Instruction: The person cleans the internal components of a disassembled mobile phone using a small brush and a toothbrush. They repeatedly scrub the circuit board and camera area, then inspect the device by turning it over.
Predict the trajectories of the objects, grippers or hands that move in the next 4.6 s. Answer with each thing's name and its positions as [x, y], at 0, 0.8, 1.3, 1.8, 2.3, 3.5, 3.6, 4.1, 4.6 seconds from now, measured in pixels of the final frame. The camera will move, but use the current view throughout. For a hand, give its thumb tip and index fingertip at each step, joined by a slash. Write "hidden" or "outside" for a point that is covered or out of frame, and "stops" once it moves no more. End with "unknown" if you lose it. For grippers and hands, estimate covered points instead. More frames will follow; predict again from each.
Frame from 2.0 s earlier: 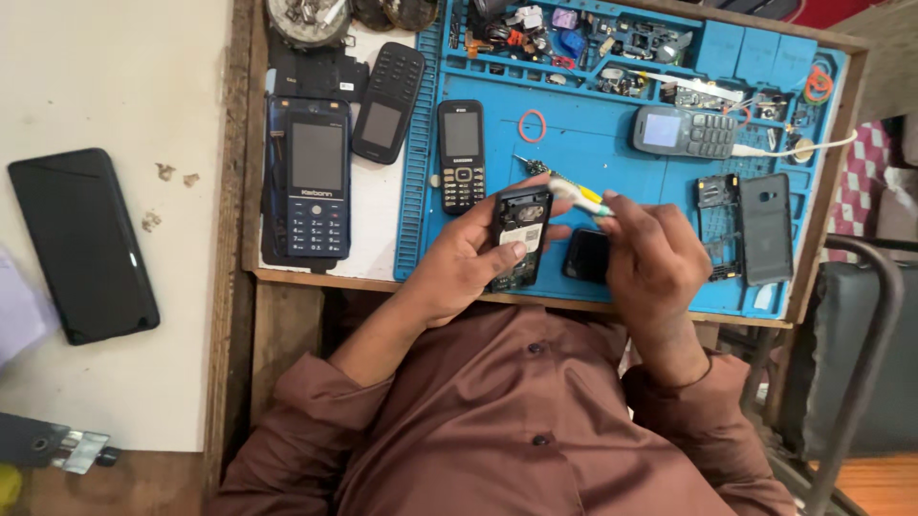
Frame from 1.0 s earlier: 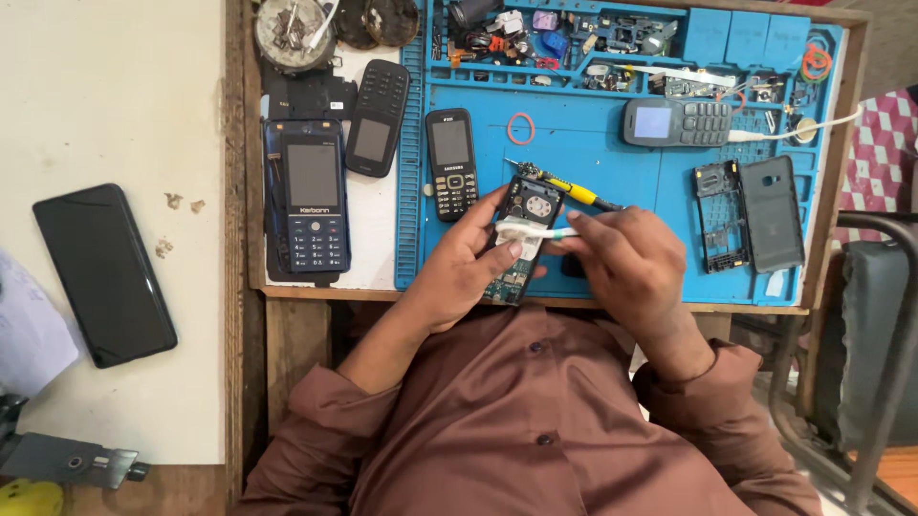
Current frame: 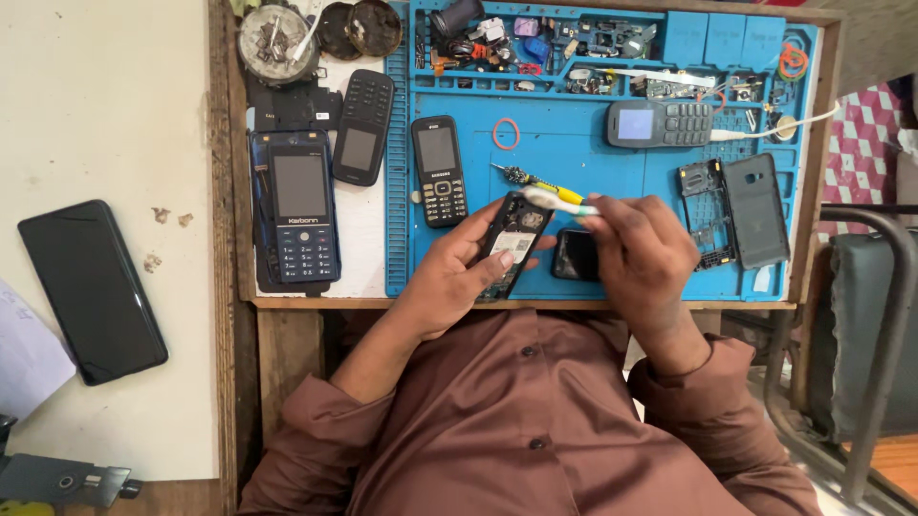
opened black phone with exposed circuit board: [512, 245] [513, 248] [511, 246] [507, 245] [507, 246] [495, 252] [494, 250] [489, 252] [493, 258]
white and green toothbrush: [587, 211] [585, 209] [582, 213] [576, 221] [576, 218] [561, 225] [562, 221] [559, 222] [529, 245]
left hand: [513, 255]/[522, 197] [512, 251]/[522, 197] [512, 251]/[519, 193] [509, 243]/[515, 189] [510, 250]/[515, 192] [503, 255]/[493, 173] [504, 253]/[500, 181] [498, 255]/[491, 185] [508, 259]/[505, 185]
right hand: [584, 211]/[594, 197] [580, 212]/[591, 198] [578, 215]/[590, 202] [576, 225]/[588, 211] [573, 220]/[582, 206] [556, 226]/[566, 212] [559, 220]/[570, 212] [552, 226]/[561, 213] [531, 247]/[540, 229]

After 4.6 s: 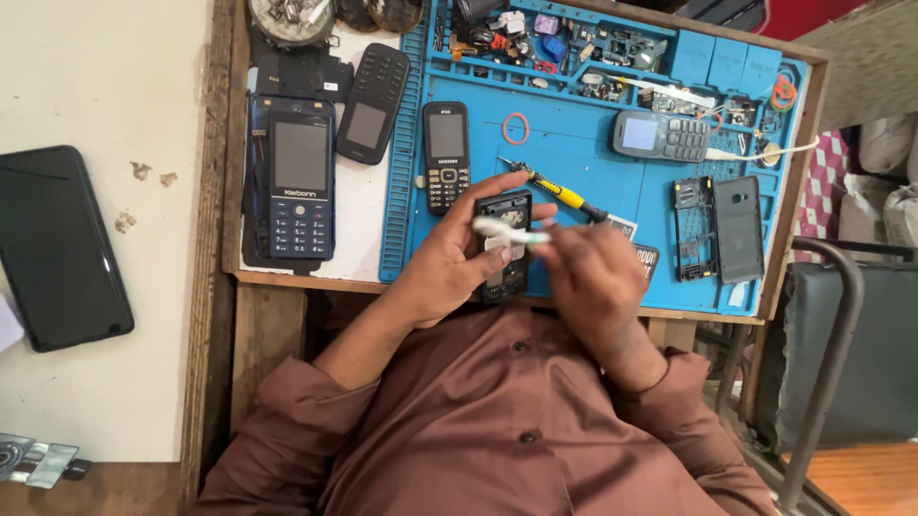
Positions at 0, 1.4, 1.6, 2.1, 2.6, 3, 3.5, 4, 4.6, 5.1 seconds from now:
white and green toothbrush: [539, 238] [559, 231] [610, 198] [564, 227] [562, 226] [567, 225] [564, 226] [587, 215] [582, 217] [597, 209]
left hand: [519, 250]/[523, 174] [519, 246]/[520, 166] [515, 244]/[518, 164] [519, 241]/[517, 166] [522, 245]/[512, 159] [523, 245]/[520, 166] [522, 243]/[517, 161] [519, 241]/[514, 163] [518, 244]/[516, 169] [518, 242]/[522, 171]
right hand: [540, 240]/[552, 222] [557, 233]/[572, 218] [607, 200]/[617, 191] [568, 230]/[580, 211] [568, 232]/[581, 211] [569, 229]/[584, 208] [566, 232]/[581, 210] [583, 217]/[596, 200] [575, 218]/[590, 200] [597, 213]/[614, 195]

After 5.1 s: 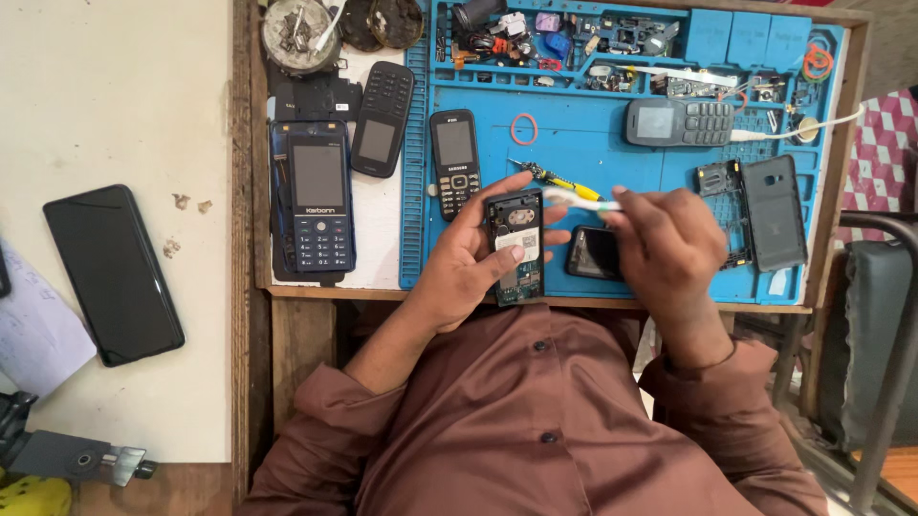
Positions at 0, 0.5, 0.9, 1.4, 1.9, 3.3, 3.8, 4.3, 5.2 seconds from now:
opened black phone with exposed circuit board: [516, 248] [515, 248] [518, 248] [518, 252] [520, 249] [524, 252] [523, 244] [520, 245] [535, 248]
white and green toothbrush: [607, 206] [593, 213] [580, 224] [574, 225] [571, 220] [579, 220] [571, 228] [562, 231] [584, 219]
left hand: [525, 245]/[527, 174] [523, 246]/[525, 177] [528, 254]/[530, 178] [528, 257]/[532, 174] [528, 250]/[534, 172] [521, 237]/[524, 161] [519, 239]/[526, 170] [506, 264]/[520, 170] [528, 268]/[511, 158]
right hand: [608, 210]/[622, 191] [593, 216]/[605, 195] [580, 229]/[593, 208] [581, 230]/[593, 208] [580, 227]/[592, 208] [586, 225]/[596, 206] [586, 236]/[564, 216] [583, 237]/[560, 219] [595, 222]/[586, 208]

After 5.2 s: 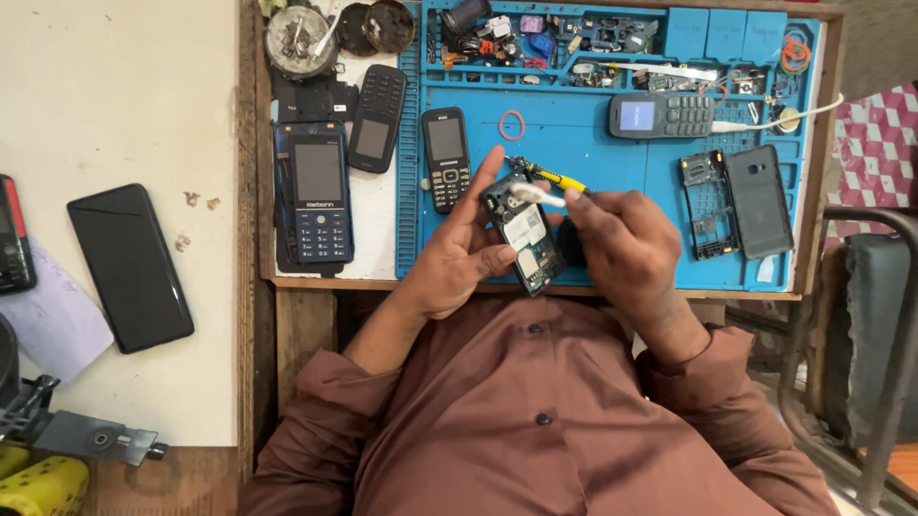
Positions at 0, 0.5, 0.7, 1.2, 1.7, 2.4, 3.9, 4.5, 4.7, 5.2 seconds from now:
opened black phone with exposed circuit board: [524, 234] [502, 210] [493, 202] [470, 189] [461, 183] [466, 185] [495, 186] [495, 190] stops
white and green toothbrush: [569, 205] [550, 224] [548, 226] [543, 229] [551, 221] [547, 234] [576, 197] [569, 200] stops
left hand: [516, 252]/[500, 150] [494, 231]/[472, 141] [481, 219]/[457, 136] [450, 207]/[438, 140] [440, 197]/[437, 145] [454, 206]/[437, 137] [477, 206]/[468, 128] [496, 219]/[468, 127] [495, 217]/[472, 127] [499, 220]/[480, 131]
right hand: [580, 209]/[570, 193] [567, 228]/[546, 211] [568, 231]/[542, 214] [565, 234]/[537, 218] [563, 225]/[548, 211] [554, 236]/[546, 220] [578, 210]/[583, 181] [577, 215]/[583, 188] [578, 214]/[584, 188] [572, 219]/[574, 193]

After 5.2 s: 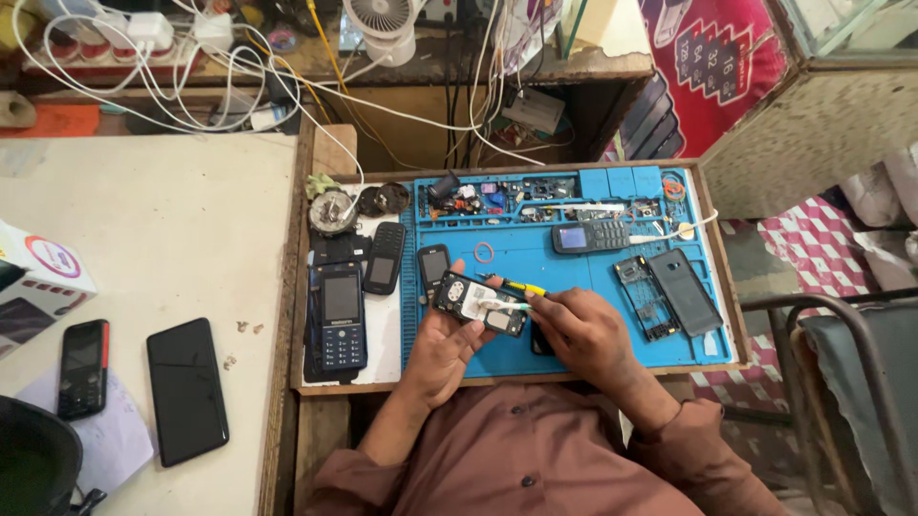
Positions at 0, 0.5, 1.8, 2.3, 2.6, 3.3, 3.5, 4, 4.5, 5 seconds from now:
opened black phone with exposed circuit board: [480, 304] [475, 304] [455, 307] [461, 308] [462, 310] [464, 315] [466, 317] [480, 325] [496, 347] [484, 334]
white and green toothbrush: [526, 305] [521, 321] [532, 310] [531, 312] [551, 294] [552, 296] [550, 297] [519, 333] [547, 307] [517, 340]
left hand: [481, 324]/[462, 264] [473, 317]/[453, 266] [456, 324]/[435, 281] [458, 325]/[442, 283] [457, 326]/[443, 284] [448, 330]/[451, 283] [451, 331]/[454, 284] [456, 331]/[485, 311] [471, 343]/[505, 325] [453, 328]/[495, 326]
right hand: [534, 317]/[530, 296] [532, 325]/[525, 310] [538, 316]/[533, 302] [539, 316]/[534, 307] [557, 291]/[555, 291] [559, 301]/[554, 285] [559, 302]/[555, 286] [536, 341]/[517, 329] [554, 310]/[544, 300] [526, 343]/[515, 336]

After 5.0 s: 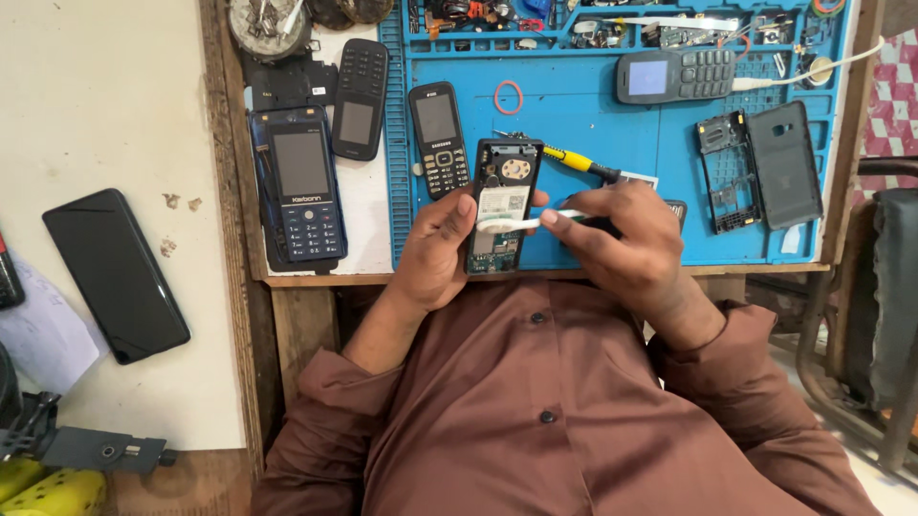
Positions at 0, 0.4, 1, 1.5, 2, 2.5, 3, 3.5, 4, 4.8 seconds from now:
opened black phone with exposed circuit board: [503, 206] [504, 210] [506, 207] [530, 236] [537, 240] [534, 236] [535, 245] [534, 246] [541, 248] [522, 240]
white and green toothbrush: [549, 219] [567, 202] [617, 188] [660, 227] [654, 233] [633, 278] [626, 281] [613, 283] [609, 282] [619, 280]
left hand: [461, 197]/[519, 193] [465, 199]/[520, 193] [475, 200]/[509, 158] [512, 226]/[538, 187] [522, 238]/[542, 193] [517, 229]/[534, 193] [534, 266]/[539, 202] [534, 272]/[539, 199] [537, 272]/[542, 195] [512, 240]/[528, 178]
right hand: [560, 221]/[549, 217] [580, 206]/[569, 195] [610, 189]/[622, 169] [596, 216]/[591, 194] [592, 215]/[588, 197] [600, 232]/[591, 207] [592, 232]/[586, 212] [591, 223]/[594, 209] [590, 220]/[598, 201] [584, 221]/[587, 205]

